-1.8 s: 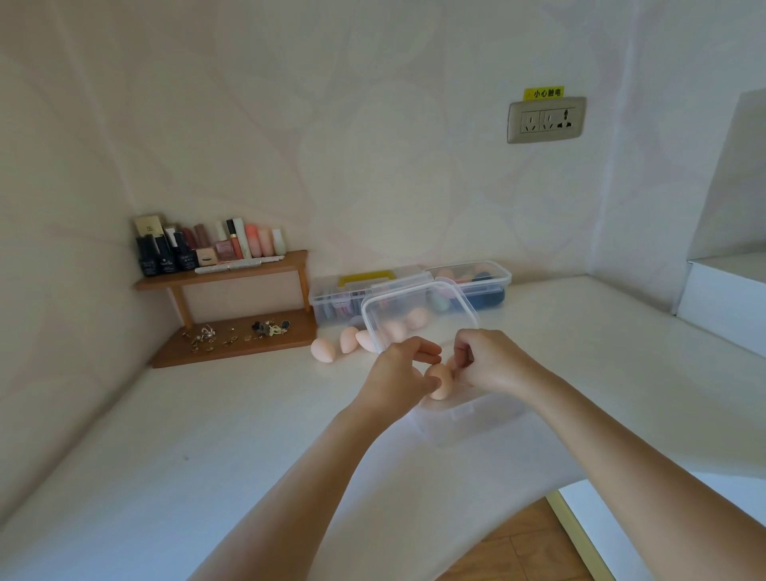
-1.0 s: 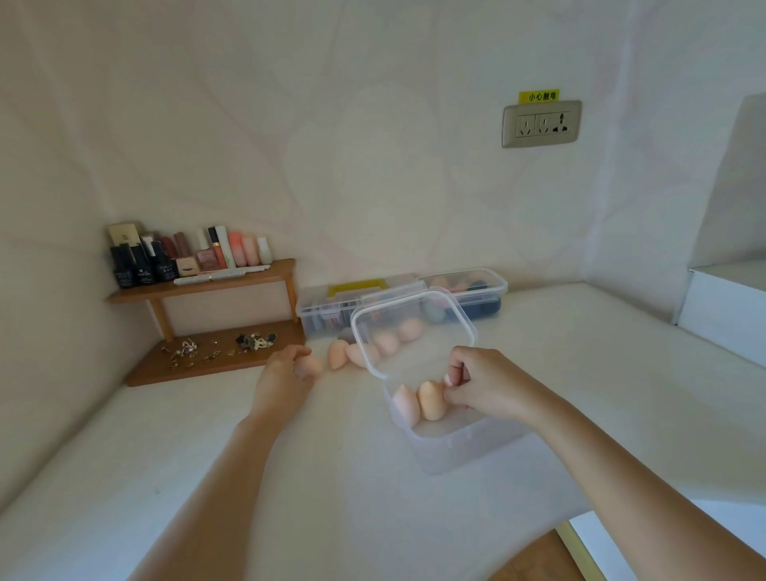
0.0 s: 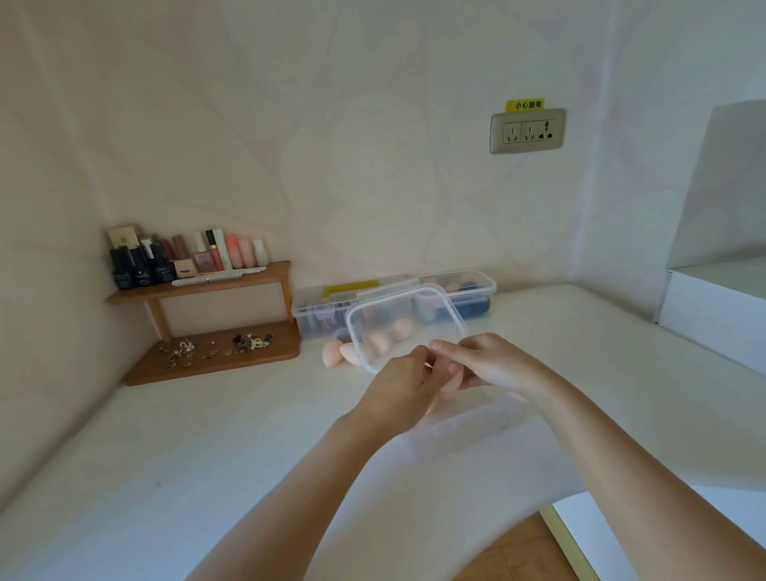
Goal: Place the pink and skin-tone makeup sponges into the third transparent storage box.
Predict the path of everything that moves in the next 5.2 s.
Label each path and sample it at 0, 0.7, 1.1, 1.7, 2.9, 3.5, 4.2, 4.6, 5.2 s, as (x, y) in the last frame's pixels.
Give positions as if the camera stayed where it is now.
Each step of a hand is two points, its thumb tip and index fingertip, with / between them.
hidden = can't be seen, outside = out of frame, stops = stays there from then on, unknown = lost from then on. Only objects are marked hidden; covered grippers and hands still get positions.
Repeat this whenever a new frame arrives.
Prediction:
clear storage box with hinged lid: (443, 401) (438, 403) (439, 401) (436, 401) (453, 390) (455, 381) stops
peach-pink makeup sponge: (448, 373) (453, 383) (453, 370) (450, 365) (463, 376) stops
light pink makeup sponge: (333, 352) (333, 352) (333, 352) (333, 352) (333, 352) (330, 351) (411, 309) (433, 371) (432, 390)
left hand: (457, 357)/(445, 365) (450, 387)/(447, 371) (448, 386)/(448, 370) (441, 383)/(442, 364) (449, 361)/(461, 357) (341, 356)/(331, 340) (409, 316)/(421, 307) (429, 375)/(448, 364) (422, 385)/(426, 380)
right hand: (428, 341)/(441, 374) (463, 375)/(464, 367) (465, 368)/(471, 362) (464, 360)/(460, 355) (450, 382)/(479, 369) (436, 359)/(479, 367) (439, 356)/(473, 358) stops

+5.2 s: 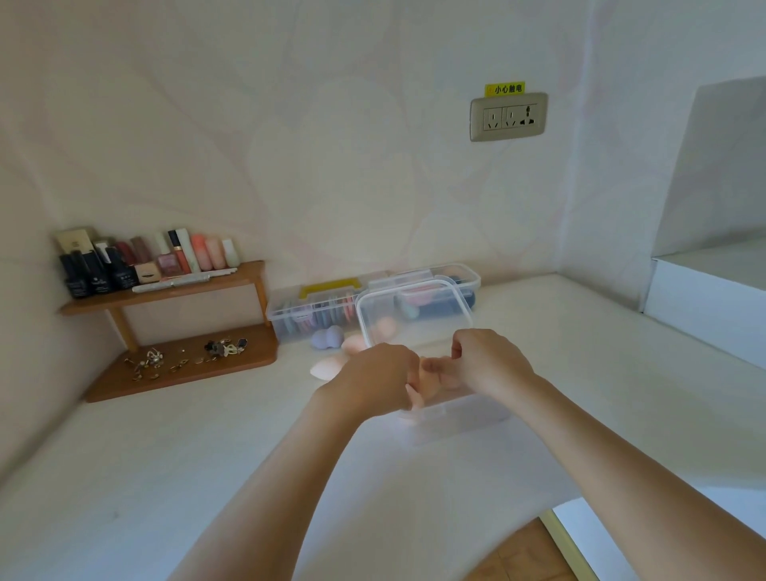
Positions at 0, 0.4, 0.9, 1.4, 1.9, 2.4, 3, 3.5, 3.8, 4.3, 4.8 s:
peach teardrop makeup sponge: (327, 368) (327, 368) (327, 368) (338, 368) (428, 354) (451, 369) (437, 389) (435, 389) (442, 381) stops
pink teardrop makeup sponge: (354, 345) (354, 345) (354, 345) (354, 345) (354, 345) (354, 345) (354, 345) (354, 345) (354, 345) (368, 341) (403, 319)
left hand: (404, 390)/(408, 385) (419, 385)/(407, 403) (414, 362)/(424, 367) (347, 375)/(348, 361) (433, 360)/(442, 339) (452, 377)/(448, 347) (436, 391)/(435, 374) (427, 385)/(425, 389) (366, 309)/(355, 333) (365, 342)/(363, 330) (405, 339)/(407, 308)
right hand: (423, 356)/(457, 363) (424, 353)/(457, 360) (424, 353)/(456, 360) (426, 352)/(458, 363) (441, 364)/(459, 359) (450, 342)/(466, 355) (446, 375)/(447, 367) (448, 384)/(442, 384) (443, 382)/(445, 375) (452, 370)/(450, 361) (456, 366)/(454, 350)

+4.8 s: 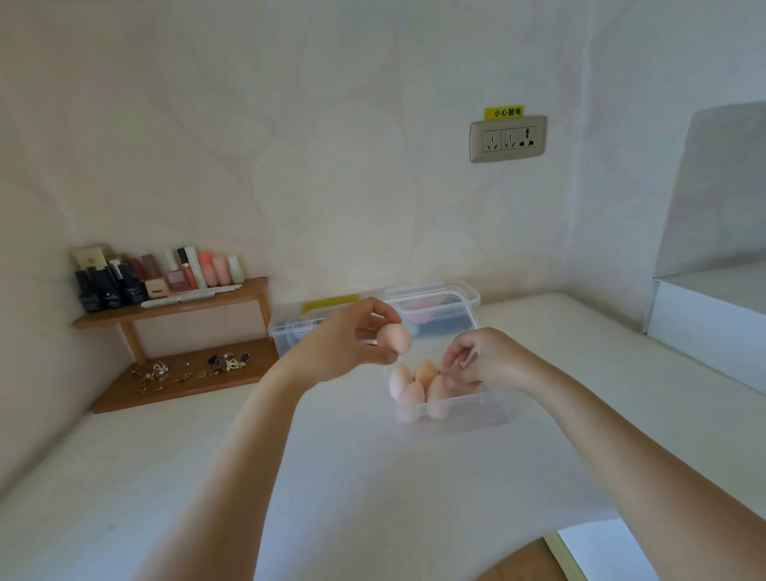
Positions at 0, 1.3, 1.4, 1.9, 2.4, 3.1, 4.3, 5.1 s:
peach-pink makeup sponge: hidden (448, 371) (448, 371) (448, 368) (469, 359) (451, 370) stops
pink teardrop makeup sponge: (394, 339) (459, 393) stops
skin-tone makeup sponge: (381, 345) (381, 345) (381, 345) (381, 345) (373, 344) (463, 321) (486, 379) (482, 393)
left hand: (396, 359)/(399, 328) (429, 388)/(426, 364) (427, 388)/(425, 364) (359, 347)/(362, 336) (367, 348)/(364, 360) (459, 316)/(448, 344) (457, 383)/(447, 346) (440, 364)/(437, 352)
right hand: (449, 386)/(448, 370) (467, 383)/(459, 388) (468, 380)/(461, 384) (455, 385)/(458, 378) (469, 365)/(466, 360) (455, 337)/(458, 305) (495, 372)/(486, 382) (452, 401)/(441, 410)

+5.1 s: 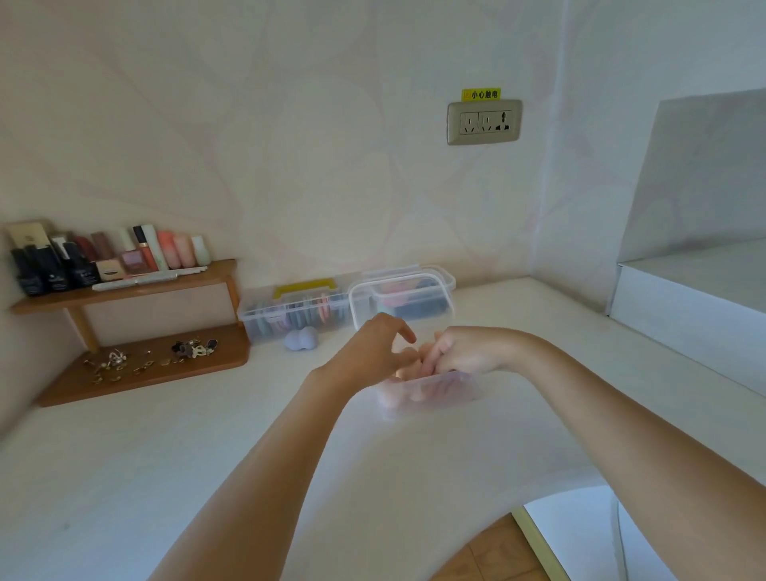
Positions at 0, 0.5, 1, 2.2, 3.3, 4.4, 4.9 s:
lavender gourd-shaped makeup sponge: (300, 339) (303, 337) (372, 303) (436, 352) (432, 380) (438, 381) (438, 381)
left hand: (418, 346)/(414, 335) (311, 341)/(297, 322) (391, 313)/(375, 307) (415, 380)/(415, 389) (424, 395)/(419, 384) (419, 375)/(381, 330) (416, 365)/(359, 323)
right hand: (430, 382)/(419, 392) (454, 332)/(439, 339) (434, 329)/(424, 288) (423, 352)/(429, 375) (436, 380)/(425, 384) (454, 282)/(442, 291) (437, 292)/(428, 296)

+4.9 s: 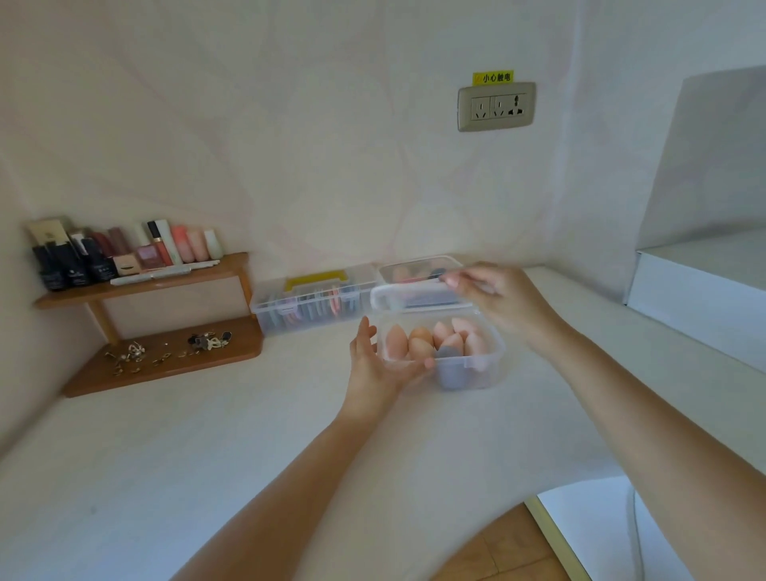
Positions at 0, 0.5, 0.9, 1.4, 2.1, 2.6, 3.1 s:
clear storage box with hinged lid: (438, 347) (437, 349) (440, 349) (453, 342) (531, 283) (501, 270) (498, 268)
left hand: (428, 356)/(370, 314) (427, 361)/(423, 327) (427, 369)/(416, 326) (436, 367)/(398, 308) (397, 327)/(379, 286) (387, 323)/(374, 296) (382, 322)/(378, 311)
right hand: (448, 283)/(440, 286) (452, 361)/(439, 343) (456, 365)/(440, 337) (452, 399)/(443, 343) (549, 295)/(532, 276) (519, 281)/(501, 256) (489, 287)/(496, 257)

